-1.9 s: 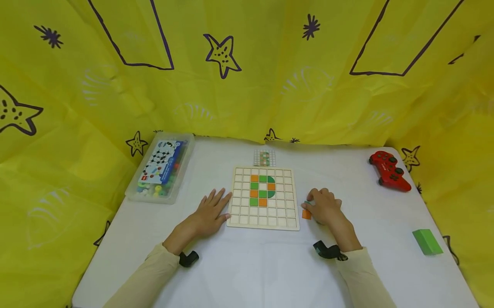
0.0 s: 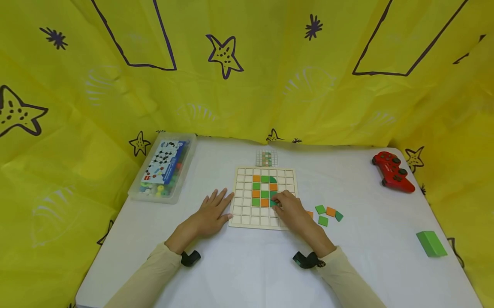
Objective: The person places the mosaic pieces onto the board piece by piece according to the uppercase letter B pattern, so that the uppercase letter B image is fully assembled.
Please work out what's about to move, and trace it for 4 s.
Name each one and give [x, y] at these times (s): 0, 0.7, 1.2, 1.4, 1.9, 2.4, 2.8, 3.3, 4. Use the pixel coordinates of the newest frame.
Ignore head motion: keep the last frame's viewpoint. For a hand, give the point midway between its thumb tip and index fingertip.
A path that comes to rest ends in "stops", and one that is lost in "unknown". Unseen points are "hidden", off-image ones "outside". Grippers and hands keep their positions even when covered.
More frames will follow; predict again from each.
orange square tile: [331, 211] [331, 211] [331, 211] [329, 209] [325, 199] [303, 196] [303, 197] [304, 198] [292, 196]
right hand: [275, 204] [290, 203] [334, 211] [333, 209] [329, 200] [306, 195] [306, 196] [307, 198] [295, 196]

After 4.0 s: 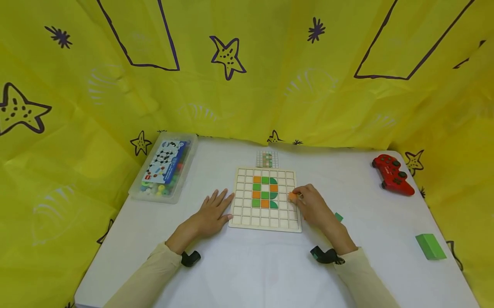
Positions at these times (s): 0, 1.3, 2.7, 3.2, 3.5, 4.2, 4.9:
orange square tile: [293, 197] [256, 211] stops
green square tile: [320, 210] [320, 210] [295, 201] [275, 213] stops
right hand: [296, 197] [285, 206] [298, 201] [278, 217] [278, 217] [316, 214] [330, 221]

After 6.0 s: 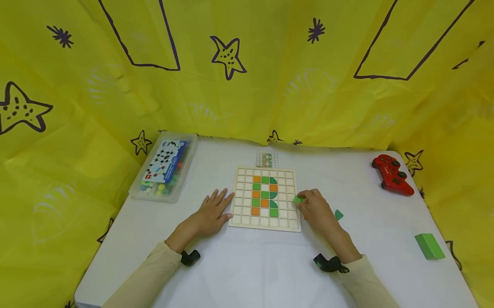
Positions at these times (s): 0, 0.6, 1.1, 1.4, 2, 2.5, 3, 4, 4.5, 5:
green square tile: [297, 200] [257, 220] stops
orange square tile: [309, 216] [309, 216] [309, 216] [309, 216] [308, 216] [308, 215] [300, 207] [264, 221] stops
right hand: [301, 201] [260, 222] [260, 224] [271, 220] [311, 217] [312, 217] [303, 208] [271, 226] [325, 211] [333, 216]

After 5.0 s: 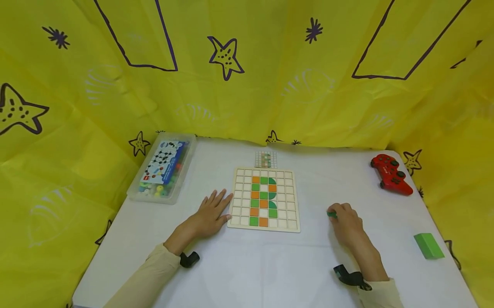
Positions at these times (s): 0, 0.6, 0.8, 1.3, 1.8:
green quarter-circle tile: [333, 214] [327, 215] [323, 215] [320, 215] [305, 215]
right hand: [332, 216] [329, 218] [323, 217] [322, 218] [307, 218]

